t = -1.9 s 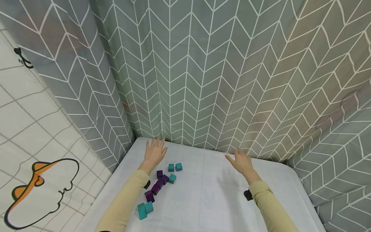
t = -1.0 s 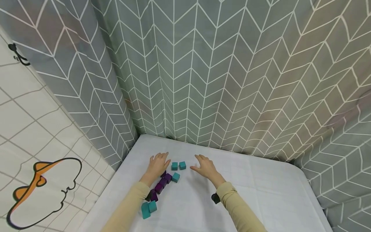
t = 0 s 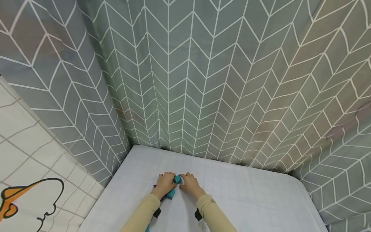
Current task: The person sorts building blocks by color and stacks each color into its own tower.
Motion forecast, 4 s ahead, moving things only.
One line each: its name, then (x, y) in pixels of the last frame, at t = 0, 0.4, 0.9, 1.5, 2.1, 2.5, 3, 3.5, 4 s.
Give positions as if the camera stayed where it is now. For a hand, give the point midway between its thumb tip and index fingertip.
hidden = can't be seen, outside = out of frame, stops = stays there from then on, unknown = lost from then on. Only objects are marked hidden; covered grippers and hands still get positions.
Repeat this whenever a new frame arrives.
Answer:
teal cube block: (177, 179) (178, 178) (184, 171) (193, 173) (212, 199) (217, 216) (218, 220) stops
left hand: (174, 184) (175, 182) (181, 174) (190, 176) (209, 202) (214, 219) (215, 223) stops
right hand: (178, 183) (179, 180) (182, 174) (191, 177) (210, 204) (215, 220) (215, 224) stops

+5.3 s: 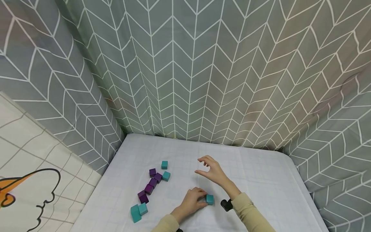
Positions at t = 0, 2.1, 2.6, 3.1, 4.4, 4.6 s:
teal cube block: (166, 176) (166, 175) (168, 175) (170, 169) (212, 178) (216, 183)
right hand: (195, 168) (164, 180) (166, 179) (168, 172) (211, 181) (214, 186)

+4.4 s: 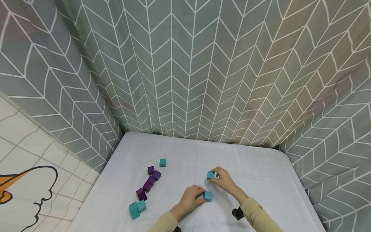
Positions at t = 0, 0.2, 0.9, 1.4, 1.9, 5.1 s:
teal cube block: (210, 175) (214, 180) (217, 195) stops
right hand: (209, 178) (212, 184) (215, 198) (214, 199) (214, 199) (163, 166)

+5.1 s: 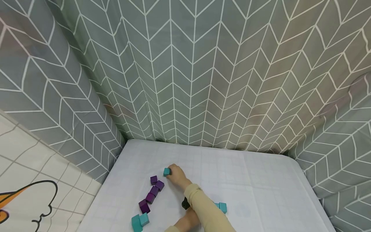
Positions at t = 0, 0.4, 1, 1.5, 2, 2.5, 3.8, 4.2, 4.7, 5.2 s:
teal cube block: (167, 171) (170, 168) (190, 164) (206, 178) (216, 199) (216, 208) stops
right hand: (166, 175) (170, 170) (188, 166) (204, 181) (214, 202) (215, 212) stops

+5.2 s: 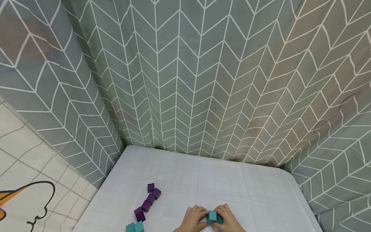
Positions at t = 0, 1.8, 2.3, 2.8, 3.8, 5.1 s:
teal block: (139, 227) (139, 227) (139, 227) hidden hidden (139, 206)
right hand: (211, 222) (137, 201) (128, 225) outside outside (135, 211)

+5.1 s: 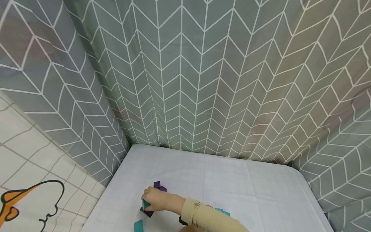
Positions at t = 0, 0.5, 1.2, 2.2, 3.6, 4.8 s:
teal block: (146, 204) (164, 179) (200, 175) (228, 206) (227, 212) (222, 213)
right hand: (142, 209) (160, 182) (197, 177) (226, 210) (224, 216) (216, 217)

